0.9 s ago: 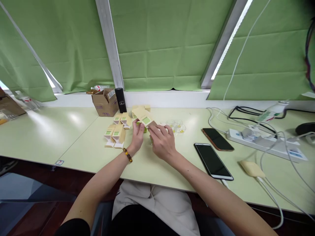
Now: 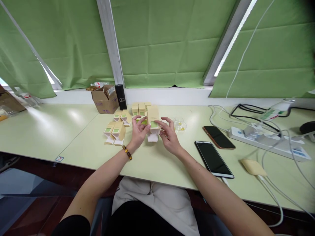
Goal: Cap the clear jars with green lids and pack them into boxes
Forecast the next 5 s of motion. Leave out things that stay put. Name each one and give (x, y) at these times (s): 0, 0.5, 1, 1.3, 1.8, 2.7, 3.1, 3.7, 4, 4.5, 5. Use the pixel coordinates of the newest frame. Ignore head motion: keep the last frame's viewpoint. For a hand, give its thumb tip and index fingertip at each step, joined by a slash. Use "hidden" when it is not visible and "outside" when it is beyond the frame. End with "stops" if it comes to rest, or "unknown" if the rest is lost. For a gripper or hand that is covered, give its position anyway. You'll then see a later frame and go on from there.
left hand: (150, 125)/(141, 118) (152, 129)/(153, 120) (155, 131)/(154, 122) (155, 131)/(154, 122) (155, 130)/(154, 123) (157, 139)/(155, 118) (158, 137)/(154, 119) (154, 132)/(152, 120) stops

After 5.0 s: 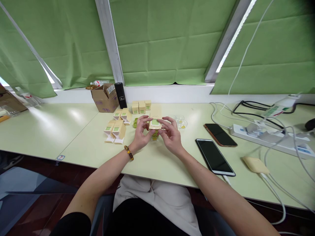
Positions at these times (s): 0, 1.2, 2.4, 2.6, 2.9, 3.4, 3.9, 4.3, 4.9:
small yellow carton: (156, 123) (153, 115) (146, 122) (148, 124) (152, 130) (152, 131) (154, 136) stops
clear jar with green lid: (155, 136) (155, 136) (156, 135) (161, 133) (162, 132) (163, 127) (157, 125) (159, 126) (155, 132)
left hand: (155, 130)/(152, 120) (152, 127)/(150, 115) (146, 124)/(141, 119) (149, 127)/(144, 120) (152, 131)/(146, 120) (150, 125)/(151, 122) (153, 128)/(156, 123) (148, 131)/(154, 122) (148, 132)/(154, 122)
right hand: (159, 129)/(157, 121) (159, 131)/(155, 121) (159, 137)/(156, 128) (163, 136)/(160, 126) (164, 136)/(161, 127) (165, 130)/(164, 124) (159, 130)/(160, 122) (161, 130)/(161, 123) (158, 136)/(155, 131)

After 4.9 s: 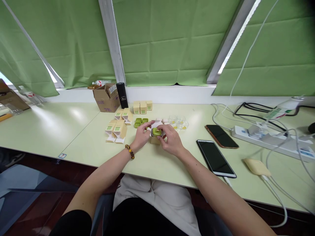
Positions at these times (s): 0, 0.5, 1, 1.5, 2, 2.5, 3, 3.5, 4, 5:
left hand: (149, 132)/(155, 122) (149, 131)/(155, 122) (149, 131)/(155, 122) (149, 131)/(155, 122) (150, 131)/(152, 124) (153, 132)/(152, 124) (153, 132)/(153, 130) (150, 129)/(153, 128) (153, 134)/(154, 133) (151, 136)/(152, 136)
right hand: (159, 137)/(156, 131) (159, 131)/(156, 133) (158, 132)/(156, 133) (165, 125)/(166, 125) (162, 130)/(165, 125) (158, 131)/(162, 125) (160, 133)/(159, 128) (161, 132)/(160, 132) (160, 134)/(160, 134) (160, 136)/(160, 138)

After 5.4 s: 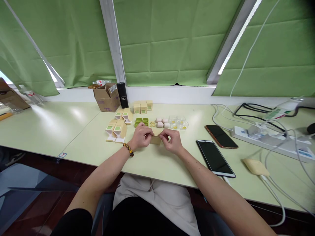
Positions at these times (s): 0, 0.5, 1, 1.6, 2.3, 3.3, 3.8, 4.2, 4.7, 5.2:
small yellow carton: (156, 137) (156, 136) (157, 135) (155, 134) (158, 133) (152, 108) stops
left hand: (149, 136)/(152, 138) (148, 131)/(153, 127) (146, 130)/(151, 129) (147, 129)/(150, 128) (157, 137)/(160, 126) (153, 113)/(155, 107) (158, 117)/(155, 112) (159, 115)/(156, 109) (160, 114)/(158, 107) (141, 133)/(142, 131)
right hand: (160, 137)/(160, 140) (162, 140)/(158, 131) (165, 132)/(163, 126) (166, 134)/(163, 132) (163, 134)/(162, 136) (162, 135)/(161, 136) stops

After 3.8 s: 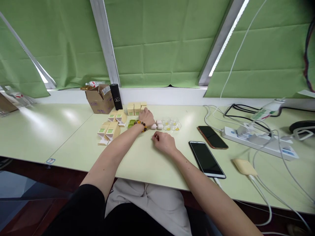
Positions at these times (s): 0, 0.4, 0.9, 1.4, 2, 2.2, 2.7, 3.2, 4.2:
green square lid: hidden hidden hidden (132, 127) (132, 127) (136, 127) (151, 129) (150, 131) (137, 122)
left hand: (152, 118)/(149, 114) (153, 117)/(150, 111) (154, 115)/(152, 109) (134, 135)/(136, 134) (129, 128)/(131, 130) (133, 128)/(136, 130) (148, 129)/(148, 130) (147, 133)/(148, 121) (138, 124)/(138, 117)
right hand: (155, 138)/(155, 139) (155, 137)/(154, 139) (155, 138)/(154, 139) (155, 138)/(154, 139) (155, 138)/(154, 139) (155, 137)/(153, 137) (151, 134)/(154, 123) (149, 136)/(151, 127) (148, 129)/(146, 128)

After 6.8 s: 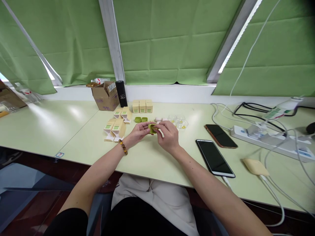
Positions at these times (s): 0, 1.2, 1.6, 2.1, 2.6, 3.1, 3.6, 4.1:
left hand: (151, 130)/(156, 124) (152, 132)/(155, 126) (152, 131)/(155, 125) (154, 129)/(151, 121) (151, 125)/(149, 125) (152, 124)/(149, 127) (149, 123)/(147, 125) (151, 128)/(150, 119)
right hand: (157, 128)/(153, 128) (154, 129)/(153, 132) (155, 130)/(153, 130) (153, 130)/(154, 120) (154, 130)/(155, 122) (154, 129)/(154, 122) (154, 129)/(155, 122) (157, 129)/(155, 119)

